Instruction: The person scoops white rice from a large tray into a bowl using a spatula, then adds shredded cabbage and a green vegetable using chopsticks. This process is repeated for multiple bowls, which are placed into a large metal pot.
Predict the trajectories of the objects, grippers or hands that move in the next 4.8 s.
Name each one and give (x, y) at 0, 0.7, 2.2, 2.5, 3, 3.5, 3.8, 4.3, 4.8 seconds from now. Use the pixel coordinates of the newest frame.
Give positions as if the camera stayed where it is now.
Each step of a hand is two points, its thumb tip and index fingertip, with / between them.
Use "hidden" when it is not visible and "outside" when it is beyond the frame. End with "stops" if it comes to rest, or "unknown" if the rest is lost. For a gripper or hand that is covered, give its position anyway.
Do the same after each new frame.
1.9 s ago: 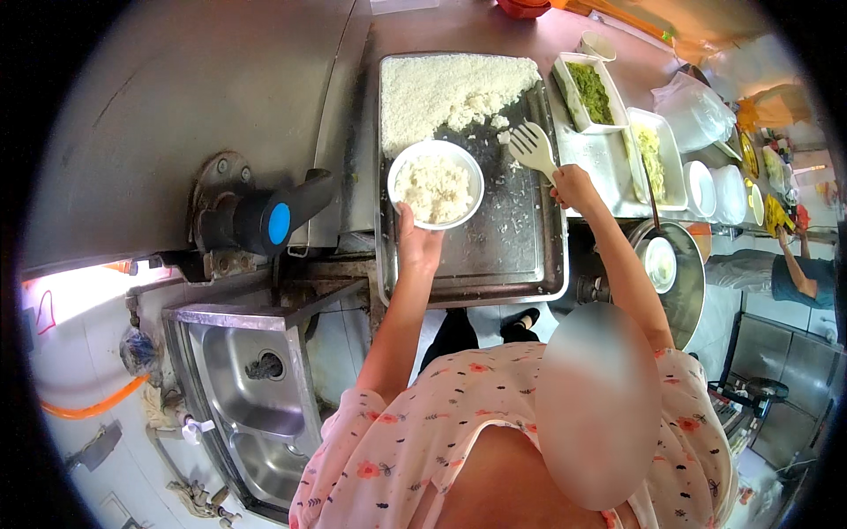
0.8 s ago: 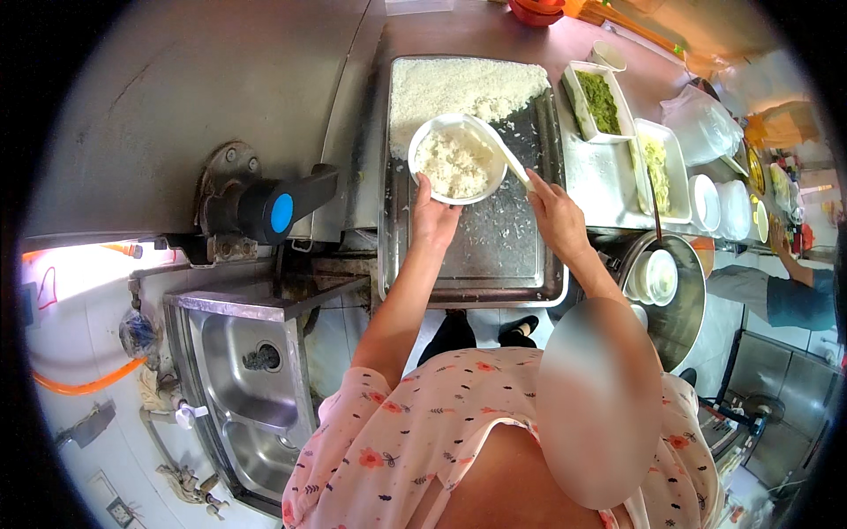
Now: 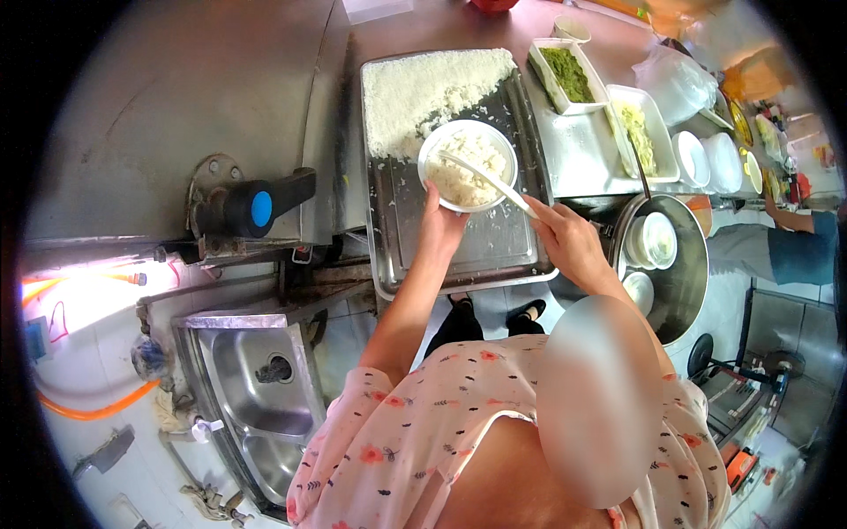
white bowl of rice: (467, 165) (409, 210) (548, 230) (577, 214) (599, 221) (606, 246) (606, 253) (600, 255) (606, 241)
white slotted spatula: (488, 179) (518, 209) (519, 182) stops
pair of dark chopsticks: (639, 167) (639, 167) (639, 167) (639, 165) (661, 145) (651, 129) (661, 138) stops
left hand: (423, 183)/(445, 170) (373, 237)/(395, 217) (515, 242)/(530, 230) (546, 218)/(547, 215) (570, 220)/(568, 221) (583, 246)/(582, 248) (582, 251)/(580, 253) (577, 255)/(575, 256) (583, 239)/(583, 239)
right hand: (537, 229)/(530, 204) (553, 237)/(543, 221) (661, 187)/(659, 170) (639, 191)/(633, 178) (667, 141)/(665, 150) (665, 129)/(656, 136) (674, 138)/(663, 143) (674, 144)/(663, 145) (674, 154)/(668, 152)

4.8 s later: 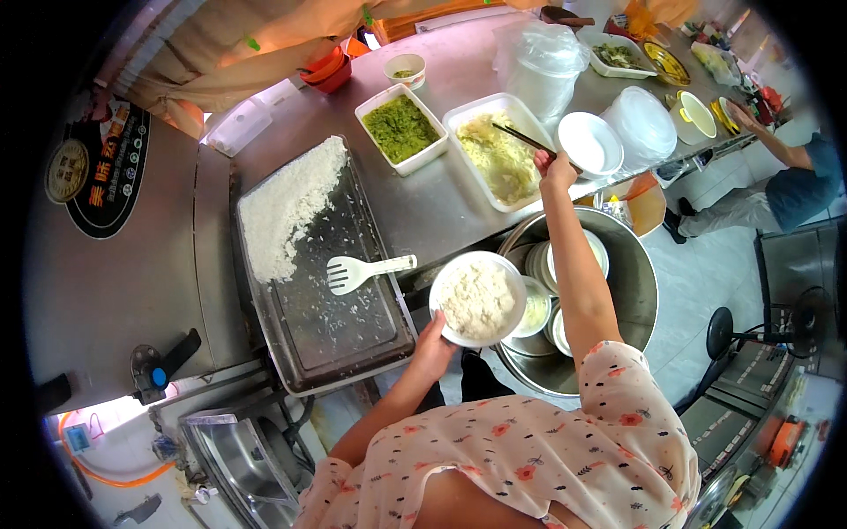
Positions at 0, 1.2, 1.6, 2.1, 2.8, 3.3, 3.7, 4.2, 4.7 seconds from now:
white bowl of rice: (478, 299) (462, 200) (431, 211) (415, 238) (399, 249) (389, 239) (375, 198) (388, 170) (389, 193)
pair of dark chopsticks: (533, 143) (529, 183) (504, 142) (431, 114) (447, 129) (444, 135) (450, 108) (446, 130) (464, 147)
portion of shredded cabbage: (494, 132) (451, 193) (426, 197) (411, 221) (395, 234) (387, 224) (371, 187) (378, 158) (379, 181)
clump of chopped green vegetable: hidden hidden hidden hidden hidden hidden (397, 107) (379, 155) (398, 176)
left hand: (438, 310)/(453, 303) (426, 224)/(445, 217) (401, 237)/(421, 229) (385, 270)/(406, 258) (368, 282)/(389, 270) (360, 272)/(381, 259) (352, 228)/(372, 219) (363, 198)/(387, 189) (367, 223)/(386, 212)
right hand: (561, 151)/(554, 152) (551, 165)/(545, 180) (546, 127)/(536, 138) (440, 104)/(443, 114) (460, 109)/(458, 125) (461, 126)/(455, 133) (474, 101)/(466, 106) (462, 108)/(461, 124) (494, 123)/(488, 140)

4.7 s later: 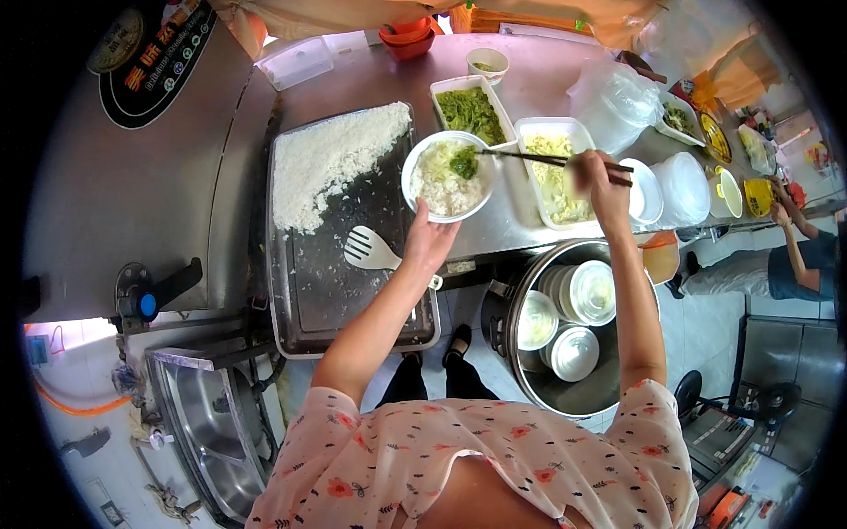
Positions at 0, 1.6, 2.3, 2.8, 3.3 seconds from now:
white bowl of rice: (449, 176) (428, 205) (426, 201) (428, 167) (455, 182)
pair of dark chopsticks: (555, 161) (515, 133) (504, 136) (526, 126) (552, 188)
portion of shredded cabbage: (443, 161) (421, 189) (419, 185) (418, 153) (447, 164)
clump of chopped green vegetable: (463, 163) (442, 190) (439, 186) (440, 152) (468, 168)
clump of chopped green vegetable: hidden hidden (461, 124) (458, 116) (481, 167)
left hand: (420, 199)/(438, 193) (399, 230)/(416, 224) (399, 226)/(416, 220) (401, 191)/(419, 185) (422, 206)/(442, 199)
right hand: (591, 151)/(578, 163) (534, 131)/(522, 136) (525, 133)/(517, 136) (556, 124)/(545, 130) (582, 183)/(571, 189)

